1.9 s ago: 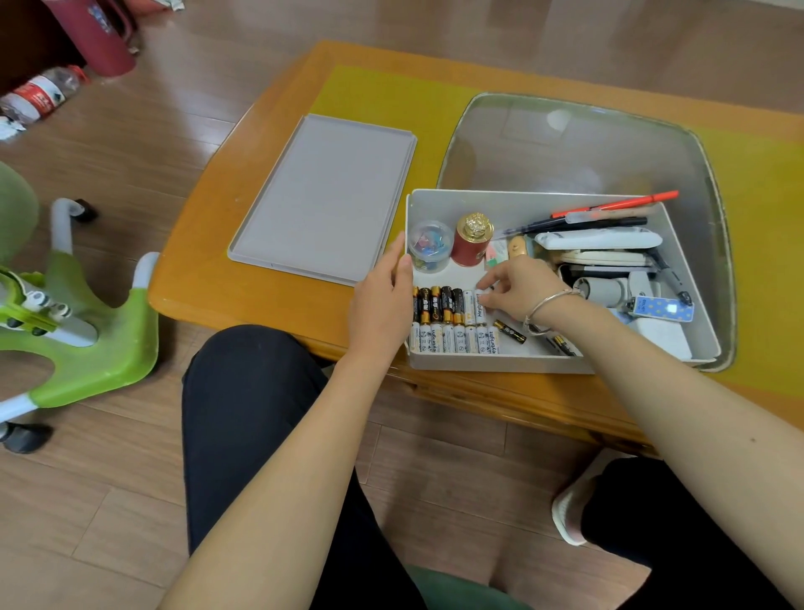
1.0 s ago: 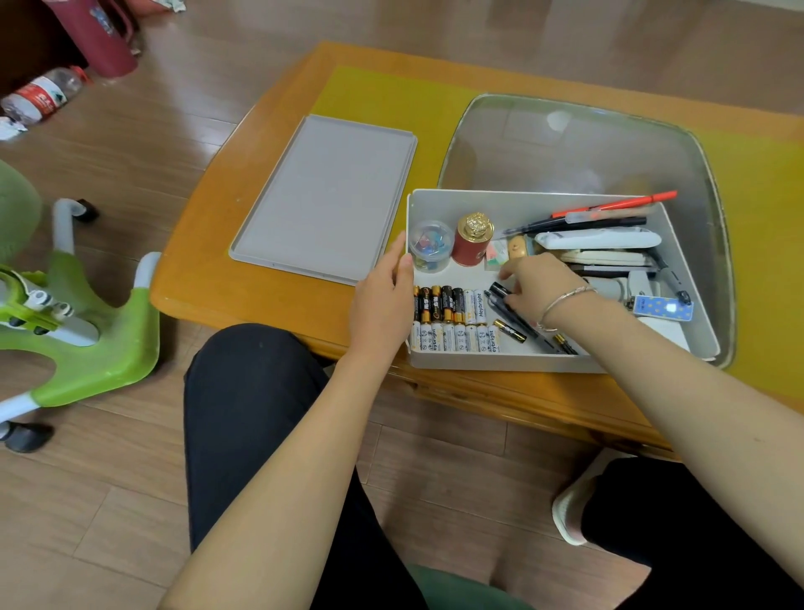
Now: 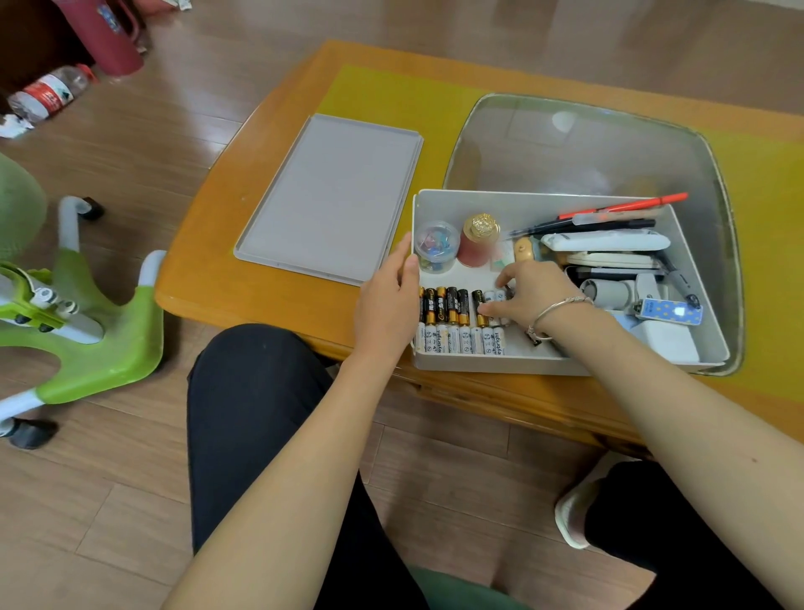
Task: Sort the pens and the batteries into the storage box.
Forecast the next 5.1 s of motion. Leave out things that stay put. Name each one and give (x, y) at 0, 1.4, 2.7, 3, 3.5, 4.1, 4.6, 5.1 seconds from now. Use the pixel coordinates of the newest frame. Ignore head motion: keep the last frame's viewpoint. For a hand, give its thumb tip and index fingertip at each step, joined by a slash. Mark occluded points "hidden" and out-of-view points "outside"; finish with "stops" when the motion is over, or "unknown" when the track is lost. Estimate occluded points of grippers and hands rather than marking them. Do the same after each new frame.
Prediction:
gray gel pen: (535, 327) (535, 327) (524, 288) (523, 287) hidden hidden (535, 292) (530, 290)
right hand: (476, 304)/(497, 283) (554, 354)/(584, 340) (521, 336)/(506, 296) (519, 328)/(499, 286) (471, 302)/(441, 281) (489, 292)/(454, 278) (541, 293)/(522, 289) (519, 296)/(506, 279)

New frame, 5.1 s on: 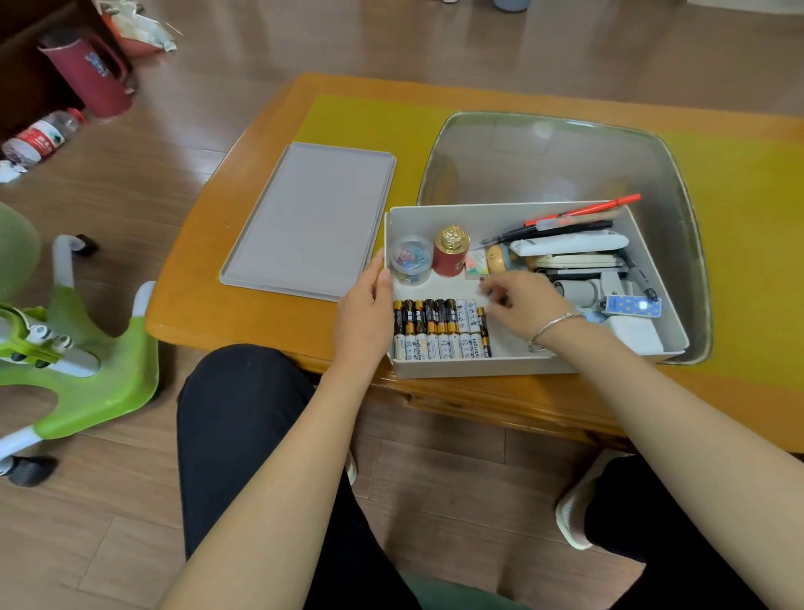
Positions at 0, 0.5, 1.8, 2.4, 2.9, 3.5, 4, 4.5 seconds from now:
gray gel pen: (500, 294) (501, 305) (456, 297) (472, 297) stops
black pen with clear cap: (515, 235) (515, 235) (515, 235) (515, 235) (514, 232) (524, 215) (536, 187) (478, 203)
gray gel pen: (638, 275) (638, 275) (638, 275) (638, 275) (639, 273) (641, 270) (654, 249) (606, 220)
left hand: (382, 269)/(382, 246) (383, 269)/(382, 246) (466, 312)/(443, 284) (467, 309)/(452, 290) (500, 224)/(501, 219) (517, 215)/(503, 214) (529, 199)/(515, 200) (480, 231)/(479, 231)
right hand: (492, 301)/(479, 285) (522, 313)/(525, 317) (484, 291)/(476, 291) (535, 261)/(527, 255) (623, 240)/(619, 231) (641, 266)/(657, 268) (661, 251)/(669, 254) (613, 220)/(620, 222)

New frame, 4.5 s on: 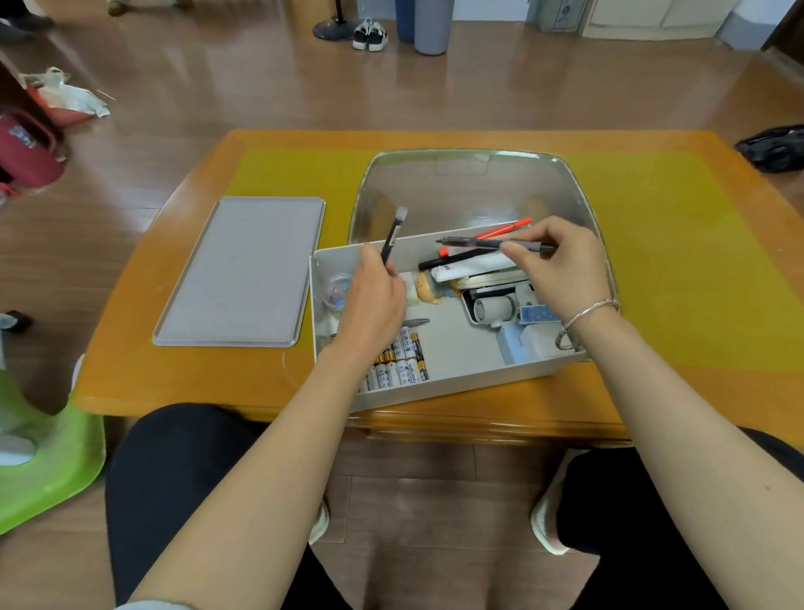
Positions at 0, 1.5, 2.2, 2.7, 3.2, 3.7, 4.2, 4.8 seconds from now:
black pen with clear cap: (391, 239) (400, 329) (396, 325) (364, 297) (381, 312) stops
gray gel pen: (495, 244) (367, 323) (393, 320) stops
left hand: (394, 265)/(392, 265) (379, 345)/(385, 328) (374, 340)/(376, 317) (382, 290)/(400, 317) (413, 346)/(376, 312) (406, 345)/(371, 310) (406, 345)/(370, 308) (413, 361)/(396, 311)
right hand: (504, 243)/(510, 243) (409, 315)/(399, 318) (420, 316)/(406, 298) (393, 336)/(390, 328) (419, 302)/(414, 299) (415, 303)/(408, 300) (440, 306)/(422, 279) (438, 321)/(423, 317)

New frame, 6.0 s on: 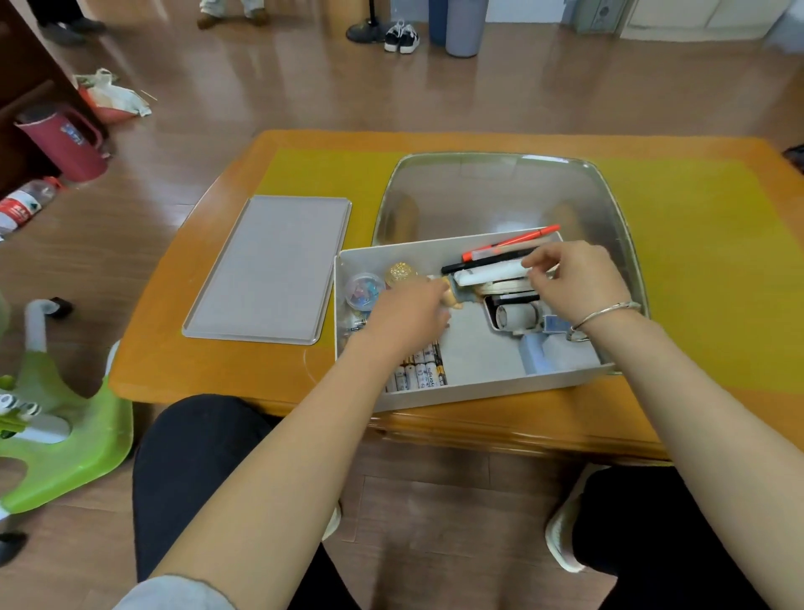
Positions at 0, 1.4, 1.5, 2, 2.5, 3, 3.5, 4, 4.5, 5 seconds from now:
beige pen: (509, 248) (480, 257) (460, 267) (412, 274) (399, 262) (375, 261) (375, 260) (344, 269) (338, 275) (345, 278)
red pen: (511, 241) (511, 241) (511, 241) (511, 241) (513, 238) (433, 275) (412, 290) (445, 285) (397, 308) (395, 312)
left hand: (445, 306)/(443, 292) (435, 249)/(440, 242) (422, 261)/(423, 256) (396, 281)/(400, 275) (389, 274)/(389, 269) (381, 278)/(369, 278) (397, 280)/(394, 282) (330, 279)/(335, 289) (324, 287)/(328, 291) (333, 292)/(336, 290)
right hand: (539, 265)/(522, 264) (508, 264)/(505, 259) (495, 273)/(488, 268) (566, 230)/(558, 213) (553, 230)/(549, 223) (476, 279)/(475, 270) (434, 305)/(427, 299) (438, 279)/(440, 249) (413, 307)/(411, 297) (416, 303)/(415, 297)

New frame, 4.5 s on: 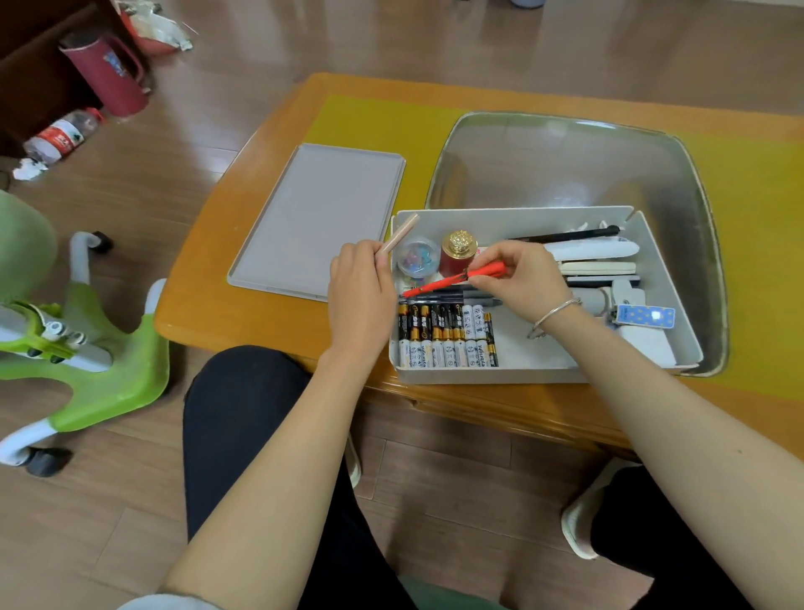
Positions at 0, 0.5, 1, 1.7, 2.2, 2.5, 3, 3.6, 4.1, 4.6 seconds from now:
beige pen: (396, 238) (402, 241) (404, 246) (405, 245) (404, 246) (407, 248) (474, 281) (451, 291) stops
red pen: (454, 279) (445, 282) (448, 283) (453, 290) (450, 291) (449, 285) (458, 286) (476, 287) stops
left hand: (381, 250)/(383, 254) (389, 255)/(390, 253) (391, 258)/(391, 256) (392, 258)/(392, 257) (391, 258)/(392, 255) (393, 259)/(393, 256) (455, 275)/(457, 269) (479, 322)/(449, 313) (479, 326)/(444, 291) (536, 308)/(526, 246)
right hand: (471, 280)/(471, 270) (471, 276)/(469, 270) (493, 279)/(484, 271) (512, 278)/(498, 271) (480, 296)/(487, 290) (500, 278)/(500, 276) (486, 286)/(484, 267) (479, 286)/(488, 279) (483, 276)/(485, 274) (610, 226)/(609, 217)

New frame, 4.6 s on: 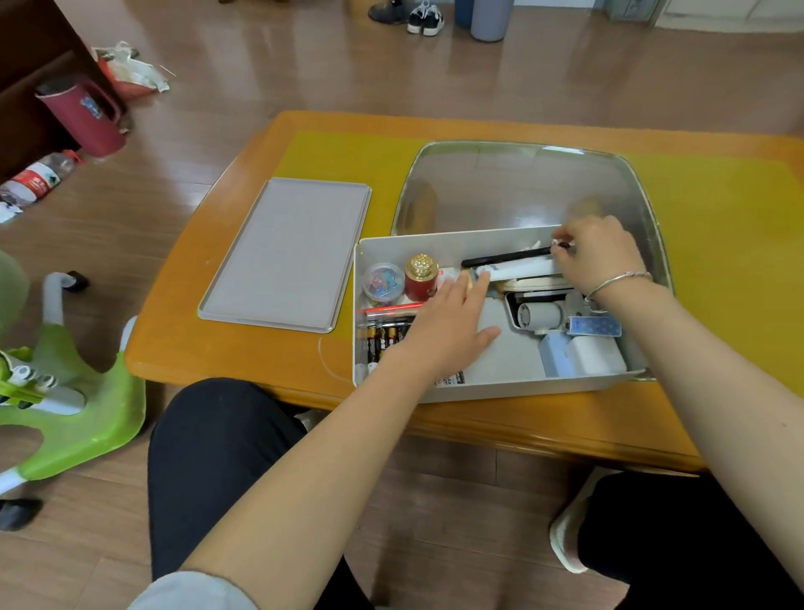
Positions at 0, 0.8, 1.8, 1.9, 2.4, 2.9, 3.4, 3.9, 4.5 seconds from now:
thick black pen: (515, 255) (469, 242) (415, 317) (414, 318) (433, 303) stops
small blue patterned case: (593, 326) (593, 326) (593, 326) (593, 326) (593, 326) (593, 324) (592, 310) (529, 307) (536, 350)
left hand: (495, 324)/(483, 266) (484, 264)/(477, 228) (439, 341)/(432, 324) (442, 345)/(428, 333) (413, 326)/(418, 297) (374, 320)/(360, 257) (377, 297)/(374, 248) (526, 298)/(510, 324) (537, 339)/(522, 349)
right hand: (560, 243)/(559, 235) (510, 266)/(505, 259) (453, 314)/(452, 307) (452, 317)/(450, 310) (468, 305)/(463, 293) (570, 304)/(576, 300) (587, 319)/(581, 304) (517, 314)/(527, 287) (598, 305)/(593, 301)

